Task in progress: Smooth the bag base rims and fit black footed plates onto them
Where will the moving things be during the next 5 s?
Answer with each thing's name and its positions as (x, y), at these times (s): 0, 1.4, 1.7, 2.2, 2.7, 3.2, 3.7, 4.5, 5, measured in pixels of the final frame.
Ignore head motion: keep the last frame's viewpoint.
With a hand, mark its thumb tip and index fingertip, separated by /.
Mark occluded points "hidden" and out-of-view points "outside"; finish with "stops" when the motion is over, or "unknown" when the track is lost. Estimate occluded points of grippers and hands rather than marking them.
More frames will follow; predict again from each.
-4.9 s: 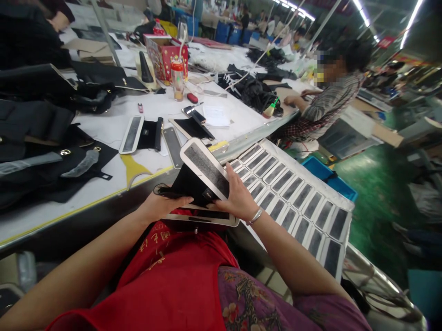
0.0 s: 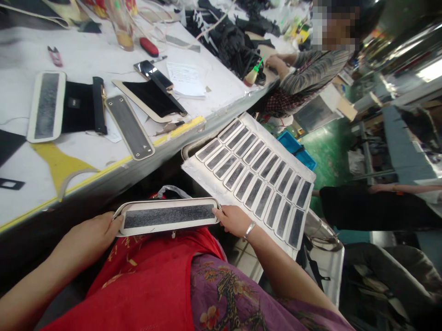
black bag with cream-rimmed grey base: (168, 217) (177, 216) (176, 214) (174, 214) (166, 218) (165, 218) (164, 219) (164, 218) (169, 217)
left hand: (123, 218)/(119, 226) (125, 211)/(119, 227) (131, 212)/(116, 225) (167, 225)/(164, 220) (203, 229)/(210, 217) (202, 234)/(208, 218) (200, 225)/(210, 217) (199, 222)/(208, 217) (171, 229)/(179, 209)
right hand: (215, 208)/(221, 222) (217, 212)/(221, 217) (214, 211)/(219, 219) (214, 209)/(219, 217) (216, 208)/(217, 215) (217, 208)/(218, 212) (216, 211)/(223, 220) (212, 208)/(220, 213) (204, 210)/(218, 215)

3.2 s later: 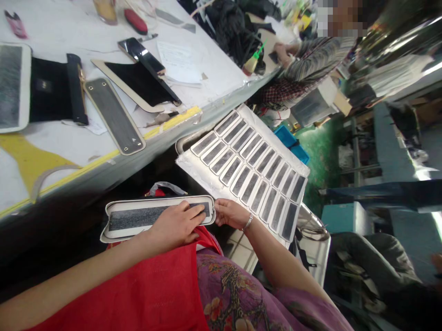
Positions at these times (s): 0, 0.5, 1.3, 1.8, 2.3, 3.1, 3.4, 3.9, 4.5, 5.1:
black bag with cream-rimmed grey base: (157, 218) (157, 219) (156, 218) (161, 218) (165, 214) (167, 219) (172, 220) (173, 218) (160, 218) (157, 218)
left hand: (198, 233)/(204, 216) (196, 224)/(206, 215) (195, 221)/(204, 215) (164, 235)/(173, 211) (110, 217)/(100, 221) (178, 204)/(185, 199) (174, 208)/(182, 206) (171, 211)/(183, 205) (148, 211)/(162, 210) (115, 214)/(136, 212)
right hand: (214, 206)/(215, 210) (213, 209)/(220, 218) (208, 207)/(216, 211) (200, 208)/(214, 214) (201, 210)/(216, 213) (200, 202)/(196, 201) (203, 206)/(195, 204) (194, 202)/(198, 201) (165, 205)/(172, 199) (136, 207)/(141, 201)

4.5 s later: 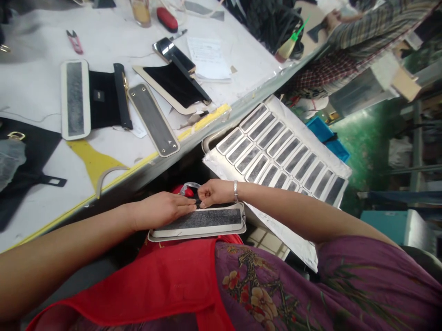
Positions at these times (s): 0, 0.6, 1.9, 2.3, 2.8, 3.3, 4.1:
black bag with cream-rimmed grey base: (198, 221) (195, 220) (202, 227) (201, 218) (198, 215) (197, 212) (196, 209)
left hand: (188, 214)/(199, 213) (160, 215)/(176, 214) (214, 241)/(212, 237) (212, 229)/(208, 231) (211, 224)/(208, 224) (201, 227)/(197, 223) (183, 222)/(183, 221)
right hand: (201, 208)/(207, 203) (175, 209)/(180, 203) (233, 236)/(230, 235) (231, 226)/(239, 236) (224, 221)/(222, 232) (211, 219)/(207, 231) (191, 217)/(184, 229)

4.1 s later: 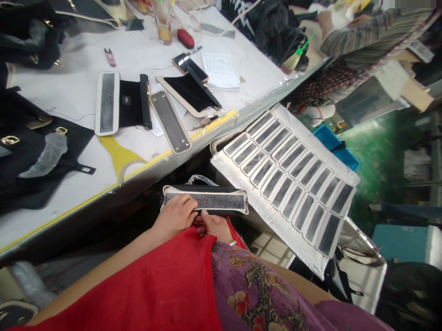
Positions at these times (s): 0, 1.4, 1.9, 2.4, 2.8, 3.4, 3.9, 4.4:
black bag with cream-rimmed grey base: (205, 201) (206, 205) (211, 216) (248, 256) (228, 219) (215, 211) (222, 212) (223, 216)
yellow flat scraper tool: (121, 156) (121, 156) (126, 156) (195, 227) (266, 215) (262, 206) (259, 204) (256, 202)
left hand: (193, 211)/(193, 211) (175, 211)/(178, 217) (132, 186)/(122, 168) (159, 260)/(188, 258) (254, 193)/(254, 181) (245, 184)/(239, 180) (248, 191)/(241, 198) (249, 200)/(241, 205)
right hand: (200, 209)/(193, 219) (186, 208)/(181, 225) (210, 225)/(208, 242) (289, 247)/(274, 217) (278, 203)/(272, 212) (247, 192)/(248, 196) (248, 188)/(248, 195) (244, 193)/(246, 198)

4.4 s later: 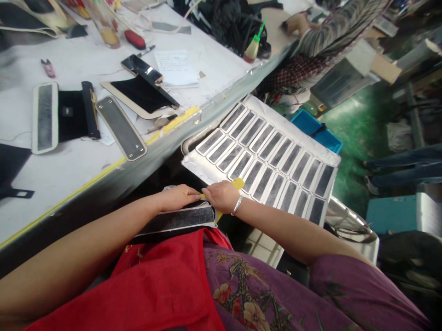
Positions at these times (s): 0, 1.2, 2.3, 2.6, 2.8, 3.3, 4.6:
black bag with cream-rimmed grey base: (173, 220) (165, 217) (163, 223) (160, 224) (159, 225) (160, 223) (150, 225)
yellow flat scraper tool: (224, 198) (223, 178) (237, 218) (237, 221) (235, 228) (227, 227) (222, 228)
left hand: (204, 198)/(202, 203) (173, 225)/(176, 197) (209, 227)/(212, 200) (212, 230)/(209, 189) (209, 223)/(213, 191) (203, 217)/(214, 195) (205, 236)/(206, 197)
right hand: (202, 190)/(209, 195) (194, 173)/(203, 177) (213, 201)/(219, 207) (229, 199)/(231, 207) (230, 207)/(230, 210) (214, 205)/(216, 207) (209, 202)/(214, 206)

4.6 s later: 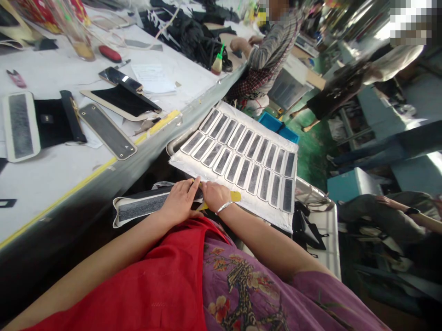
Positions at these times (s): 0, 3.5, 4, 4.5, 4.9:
black bag with cream-rimmed grey base: (156, 204) hidden (166, 201) stops
yellow flat scraper tool: (217, 201) (122, 172) (128, 175) (133, 175) (142, 182)
right hand: (203, 183)/(207, 189) (99, 201)/(118, 193) (103, 201)/(122, 195) (108, 201)/(125, 196) (108, 199)/(127, 197)

